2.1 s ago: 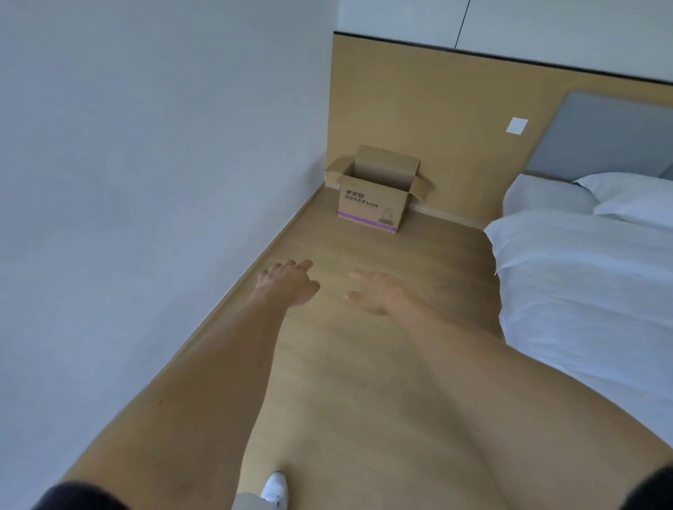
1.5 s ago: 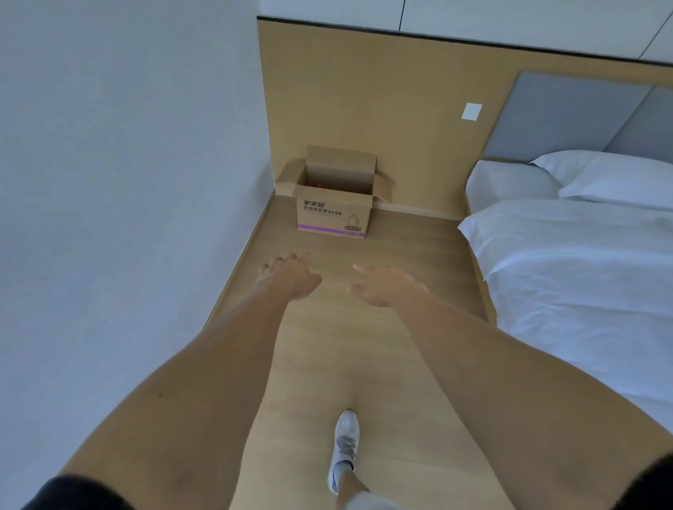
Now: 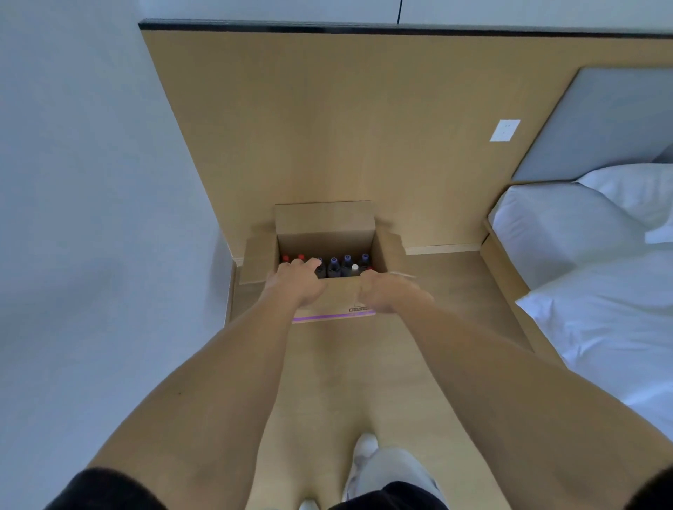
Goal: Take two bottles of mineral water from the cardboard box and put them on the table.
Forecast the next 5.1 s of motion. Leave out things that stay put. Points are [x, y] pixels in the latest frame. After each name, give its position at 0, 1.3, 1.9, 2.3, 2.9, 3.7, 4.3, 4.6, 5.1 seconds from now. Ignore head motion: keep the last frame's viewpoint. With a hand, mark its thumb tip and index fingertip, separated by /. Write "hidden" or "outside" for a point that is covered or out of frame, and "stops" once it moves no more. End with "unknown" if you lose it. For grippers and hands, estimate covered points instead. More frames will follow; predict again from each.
white-capped water bottle with red label: hidden hidden [311, 269] [311, 269] [314, 268] [326, 198] [352, 126] [364, 121] [395, 111]
white-capped water bottle with red label: [354, 271] [354, 271] [354, 271] [354, 271] [347, 278] [342, 208] [369, 148] [382, 140] [417, 135]
left hand: [320, 280]/[318, 260] [322, 225]/[319, 222] [313, 269]/[309, 264] [304, 282]/[305, 272] [311, 280]/[310, 274] [328, 207]/[327, 203] [360, 142]/[355, 140] [372, 136]/[366, 134] [406, 126]/[403, 127]
right hand: [363, 293]/[369, 286] [341, 228]/[348, 227] [345, 266]/[352, 258] [356, 277]/[350, 267] [350, 280]/[346, 275] [344, 204]/[342, 205] [366, 130]/[359, 147] [374, 143]/[374, 141] [410, 136]/[412, 137]

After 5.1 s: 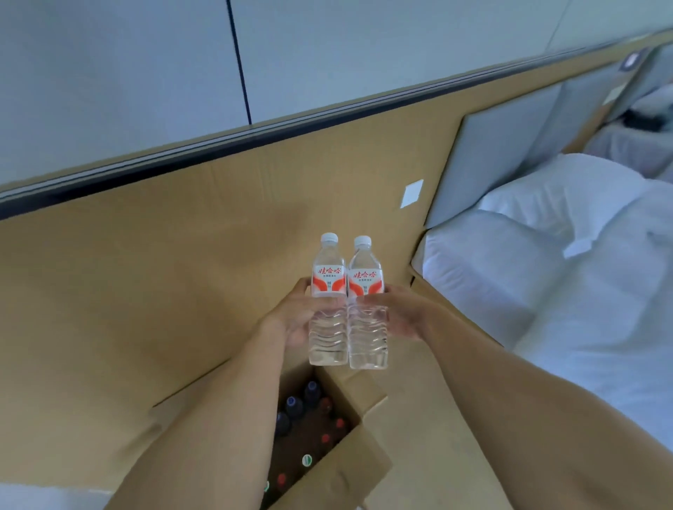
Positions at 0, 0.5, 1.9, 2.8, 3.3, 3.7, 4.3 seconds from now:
white-capped water bottle with red label: [328, 302] [512, 340] hidden hidden hidden hidden hidden
white-capped water bottle with red label: [366, 305] [546, 367] hidden hidden hidden hidden hidden
left hand: [349, 308]/[331, 283] [524, 359]/[515, 321] unknown
right hand: [355, 308]/[352, 297] [530, 376]/[532, 347] unknown

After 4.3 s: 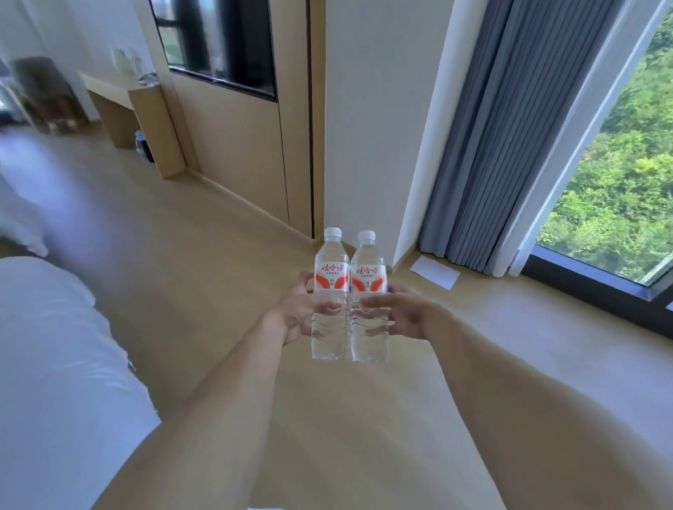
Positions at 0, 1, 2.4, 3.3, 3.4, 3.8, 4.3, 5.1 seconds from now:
white-capped water bottle with red label: [330, 295] [242, 202] [132, 139] [86, 119] [78, 115] [65, 111] [56, 93] [37, 85]
white-capped water bottle with red label: [368, 299] [264, 197] [152, 143] [103, 117] [96, 115] [81, 110] [71, 94] [51, 85]
left hand: [345, 306]/[329, 278] [253, 202]/[237, 194] [139, 137]/[131, 137] [91, 117]/[84, 115] [83, 114]/[76, 111] [70, 110]/[63, 108] [61, 90]/[53, 92] [40, 84]/[36, 83]
right hand: [360, 307]/[358, 293] [262, 200]/[256, 200] [148, 142]/[148, 146] [99, 117]/[101, 120] [92, 114]/[94, 117] [77, 109]/[79, 113] [67, 93]/[69, 97] [46, 83]/[50, 87]

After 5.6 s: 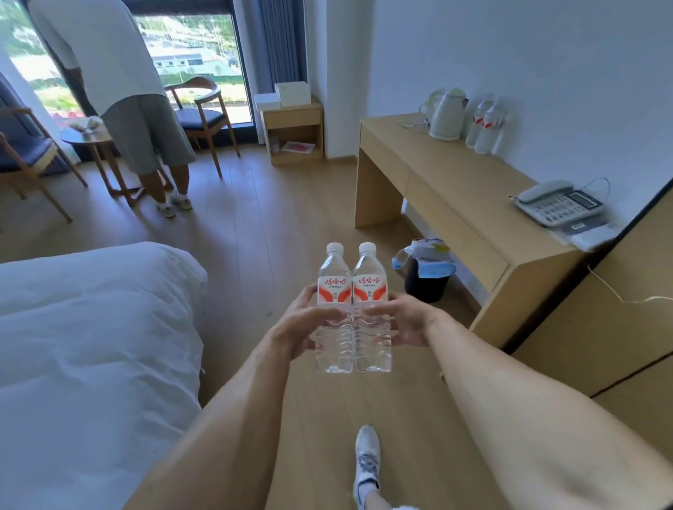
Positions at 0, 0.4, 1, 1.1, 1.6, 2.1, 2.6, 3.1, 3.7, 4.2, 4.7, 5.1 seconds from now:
white-capped water bottle with red label: [334, 309] [319, 229] [355, 176] [363, 169] [389, 138] [437, 134] [473, 127] [483, 126] [488, 133] [486, 121] [489, 123] [497, 121]
white-capped water bottle with red label: [370, 309] [346, 225] [376, 174] [383, 166] [402, 137] [448, 132] [484, 128] [493, 122] [498, 130] [495, 118] stops
left hand: [348, 318]/[334, 288] [329, 229]/[317, 213] [362, 176]/[356, 168] [369, 169]/[365, 162] [390, 139]/[396, 136] [435, 138]/[444, 131] [468, 132]/[482, 128] [475, 137]/[492, 126] [479, 141]/[495, 133] [486, 126]/[503, 108] [492, 126]/[509, 109] [503, 122]/[515, 107]
right hand: [362, 316]/[362, 302] [341, 228]/[340, 225] [370, 176]/[372, 176] [377, 170]/[379, 171] [398, 142]/[404, 146] [441, 139]/[450, 144] [475, 137]/[491, 138] [483, 141]/[502, 132] [488, 147]/[508, 140] [495, 130]/[511, 122] stops

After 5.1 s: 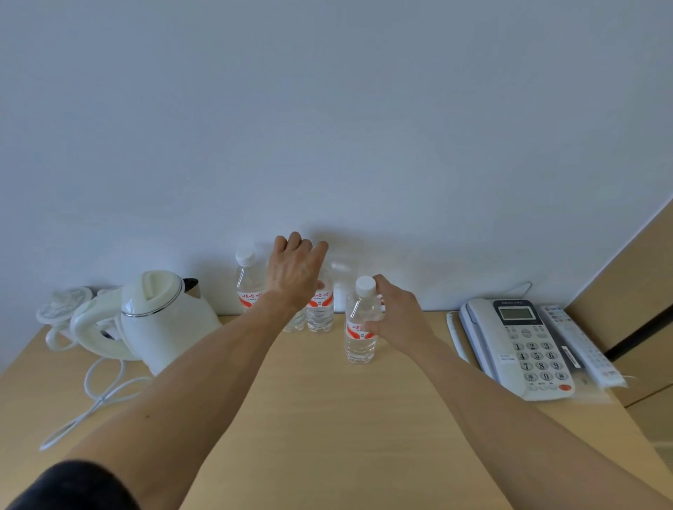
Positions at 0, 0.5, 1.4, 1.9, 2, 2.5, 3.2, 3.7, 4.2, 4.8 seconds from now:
white-capped water bottle with red label: [362, 321] [355, 300] [348, 290] [347, 291] [346, 292] [346, 291] [346, 291] hidden hidden hidden
left hand: [323, 286]/[317, 252] [315, 273]/[314, 236] [315, 249]/[316, 237] [317, 258]/[317, 236] [316, 260]/[317, 237] [312, 246]/[309, 232] [491, 282]/[481, 266] outside unknown
right hand: [359, 325]/[367, 289] [355, 302]/[363, 268] [359, 289]/[359, 264] [355, 288]/[362, 264] [355, 288]/[362, 264] [369, 282]/[368, 255] [525, 308]/[543, 295] outside unknown

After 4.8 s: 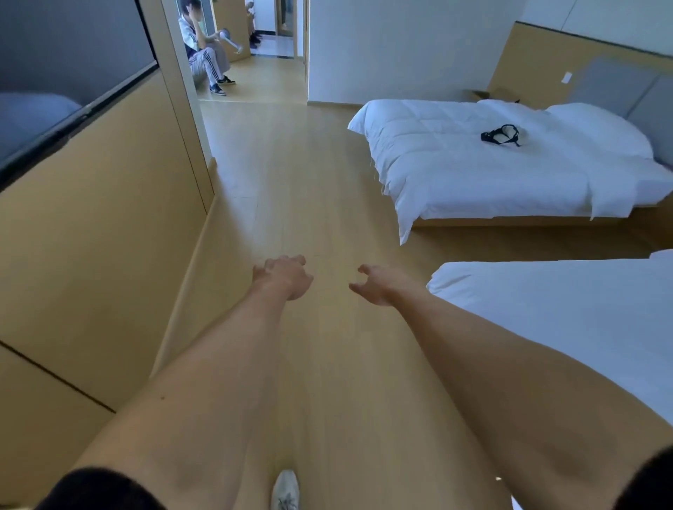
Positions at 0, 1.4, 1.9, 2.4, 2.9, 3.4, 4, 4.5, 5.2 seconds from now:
left hand: [308, 273]/[299, 262] [318, 120]/[313, 120] [308, 93]/[305, 95] [312, 82]/[310, 82] [318, 65]/[315, 65] [317, 55]/[316, 55] [316, 48]/[316, 48] [326, 40]/[327, 40] [346, 39]/[348, 40]
right hand: [351, 281]/[361, 266] [336, 131]/[339, 127] [322, 101]/[327, 99] [324, 89]/[329, 87] [335, 70]/[336, 70] [330, 56]/[334, 55] [326, 50]/[330, 51] [333, 46]/[337, 47] [352, 44]/[357, 46]

